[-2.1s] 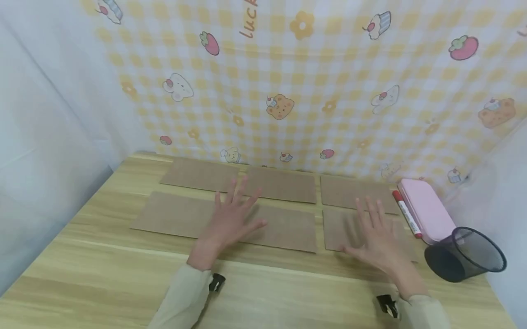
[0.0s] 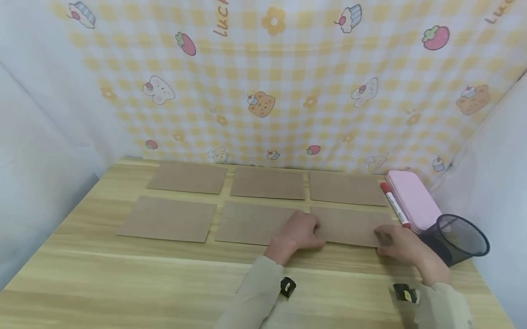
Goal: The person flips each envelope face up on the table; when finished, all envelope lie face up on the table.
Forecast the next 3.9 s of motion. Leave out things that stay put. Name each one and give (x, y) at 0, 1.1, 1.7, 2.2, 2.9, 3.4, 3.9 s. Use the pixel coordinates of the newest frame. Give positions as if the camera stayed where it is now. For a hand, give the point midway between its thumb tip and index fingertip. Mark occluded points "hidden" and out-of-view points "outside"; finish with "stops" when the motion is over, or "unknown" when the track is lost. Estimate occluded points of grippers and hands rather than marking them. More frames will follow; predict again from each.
brown paper envelope: (352, 227) (362, 214) (358, 215) (358, 216) (360, 222) (354, 226) (353, 234)
left hand: (314, 240) (312, 214) (311, 217) (314, 215) (320, 214) (318, 223) (317, 239)
right hand: (376, 244) (399, 217) (391, 217) (394, 216) (392, 222) (375, 224) (371, 228)

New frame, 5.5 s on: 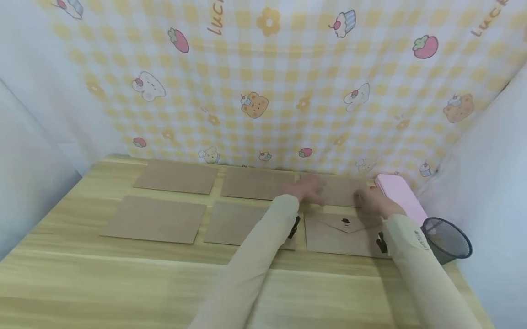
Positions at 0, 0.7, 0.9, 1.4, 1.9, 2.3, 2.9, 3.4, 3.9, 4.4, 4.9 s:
brown paper envelope: (339, 191) (340, 186) (343, 186) (344, 184) (345, 186) (346, 185) (349, 182) (348, 185) (344, 187) (347, 186) (341, 192)
left hand: (322, 196) (315, 183) (312, 174) (312, 182) (314, 184) (313, 183) (318, 174) (315, 176) (312, 182) (313, 180) (316, 197)
right hand: (357, 200) (360, 192) (373, 186) (373, 189) (375, 189) (377, 187) (381, 180) (382, 185) (379, 185) (385, 181) (373, 191)

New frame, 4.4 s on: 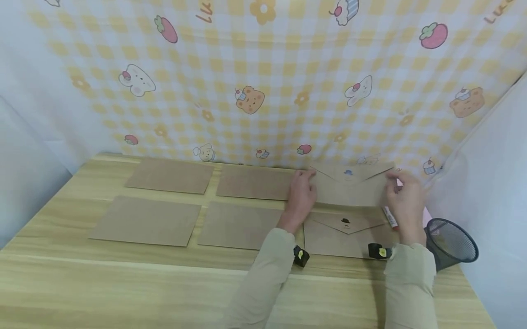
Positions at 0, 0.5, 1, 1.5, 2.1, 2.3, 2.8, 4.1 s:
brown paper envelope: (348, 186) (342, 191) (341, 189) (337, 189) (336, 190) stops
left hand: (312, 179) (315, 197) (312, 199) (314, 205) (317, 205) (318, 207) (315, 194) (226, 234)
right hand: (388, 180) (375, 191) (381, 189) (370, 193) (363, 202) (361, 204) (362, 191) (271, 246)

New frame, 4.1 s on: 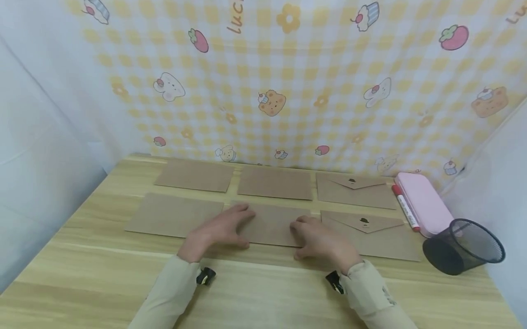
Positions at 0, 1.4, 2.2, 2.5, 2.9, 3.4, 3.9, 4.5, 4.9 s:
brown paper envelope: (270, 225) (268, 218) (268, 209) (268, 209) (268, 207) (270, 203) (271, 200) (270, 198) (270, 203)
left hand: (249, 230) (238, 217) (231, 204) (229, 204) (229, 203) (228, 200) (227, 197) (228, 189) (232, 195)
right hand: (292, 241) (302, 216) (307, 210) (309, 211) (308, 211) (305, 210) (305, 207) (306, 201) (303, 207)

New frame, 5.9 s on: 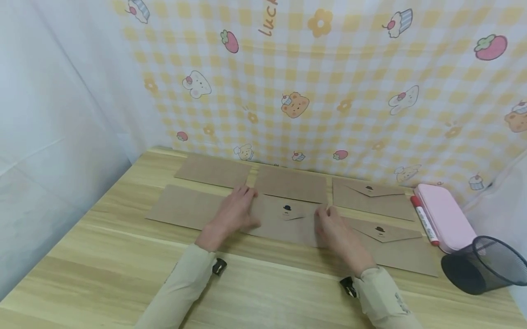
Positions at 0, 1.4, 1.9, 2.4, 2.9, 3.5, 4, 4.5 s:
brown paper envelope: (291, 184) (291, 184) (291, 184) (291, 184) (290, 177) (291, 180) (288, 175) (284, 173)
left hand: (254, 210) (256, 201) (277, 183) (272, 190) (266, 190) (257, 177) stops
right hand: (314, 222) (317, 218) (309, 181) (307, 196) (311, 195) (320, 188) (329, 180) (326, 180)

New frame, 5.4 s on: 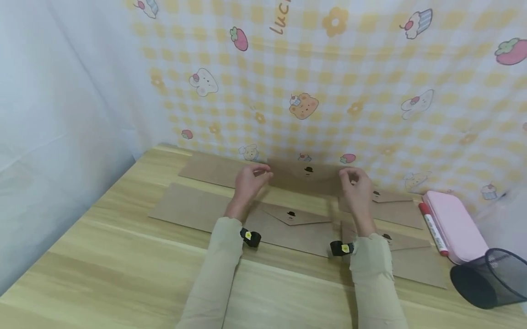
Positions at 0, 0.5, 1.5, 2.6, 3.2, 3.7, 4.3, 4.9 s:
brown paper envelope: (306, 176) (302, 179) (300, 179) (297, 187) stops
left hand: (269, 172) (268, 175) (265, 176) (266, 190) (269, 194) (270, 197) (234, 183) (162, 205)
right hand: (341, 171) (337, 171) (325, 185) (316, 198) (318, 200) (321, 200) (321, 188) (229, 211)

